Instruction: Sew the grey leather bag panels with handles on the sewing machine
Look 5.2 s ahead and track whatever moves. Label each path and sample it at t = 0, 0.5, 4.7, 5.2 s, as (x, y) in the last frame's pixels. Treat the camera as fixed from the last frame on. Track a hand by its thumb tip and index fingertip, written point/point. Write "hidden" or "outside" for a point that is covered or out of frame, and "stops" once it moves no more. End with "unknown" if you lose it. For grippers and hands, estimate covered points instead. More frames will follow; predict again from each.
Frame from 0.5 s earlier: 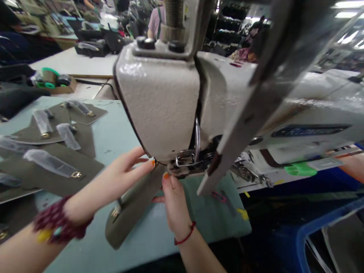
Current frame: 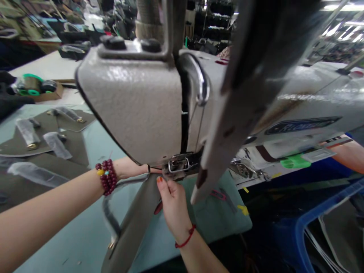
grey leather panel with wrapped handle: (135, 224) (163, 231) hidden outside
right hand: (159, 178)/(161, 197) (167, 181)/(175, 195) unknown

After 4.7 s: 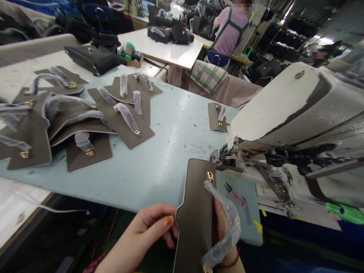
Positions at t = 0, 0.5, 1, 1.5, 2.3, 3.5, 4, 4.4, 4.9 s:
grey leather panel with wrapped handle: (196, 216) (189, 211) (166, 183) (195, 125) (212, 130) stops
grey leather panel with wrapped handle: (128, 121) (128, 121) (128, 121) (128, 121) (161, 183) (203, 152) (202, 154) (203, 153) (201, 156)
left hand: (174, 217)/(181, 216) (174, 213)/(180, 216) (154, 181)/(159, 183) (109, 116)/(108, 118) (159, 201)/(157, 192) (222, 152)/(218, 153) (219, 159)/(217, 157) (220, 160)/(214, 162) (220, 161)/(213, 163)

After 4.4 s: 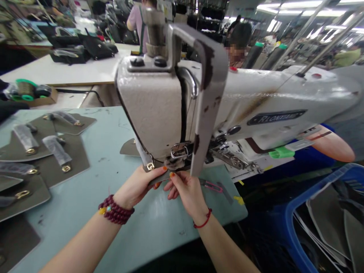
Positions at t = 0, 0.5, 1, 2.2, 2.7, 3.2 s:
grey leather panel with wrapped handle: (155, 168) (155, 172) (155, 169) hidden (148, 158) (135, 168)
right hand: (171, 172)/(167, 184) (172, 171)/(166, 187) (171, 171)/(167, 185) (167, 178)/(163, 190) (163, 184)/(160, 197) (174, 185)/(170, 196)

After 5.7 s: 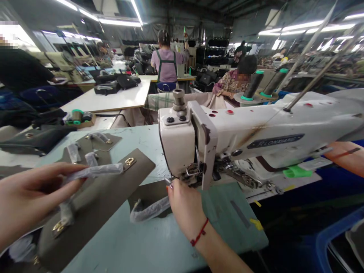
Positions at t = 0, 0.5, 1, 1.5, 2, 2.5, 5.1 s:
grey leather panel with wrapped handle: (151, 200) (151, 200) (151, 200) (160, 201) (149, 205) (150, 199) (158, 196)
pink thread snips: (169, 184) (172, 183) (225, 203) (222, 197) stops
right hand: (171, 188)/(173, 191) (172, 192)/(174, 192) (225, 206)/(224, 209) (187, 203)/(182, 207) (188, 198)/(191, 215) (190, 193)/(187, 207) (184, 183)/(186, 204)

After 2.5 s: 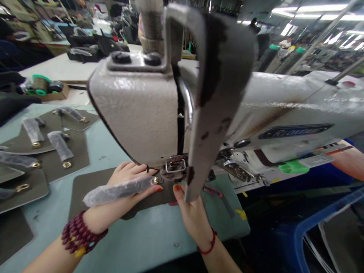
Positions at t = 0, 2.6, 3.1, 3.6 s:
grey leather panel with wrapped handle: (124, 193) (133, 190) (131, 194) (131, 188)
left hand: (158, 183)/(155, 177) (158, 213)/(165, 205) (163, 184)/(161, 200) (164, 176)/(166, 186)
right hand: (175, 185)/(171, 200) (169, 174)/(170, 197) (171, 181)/(169, 193) (170, 175)/(166, 192)

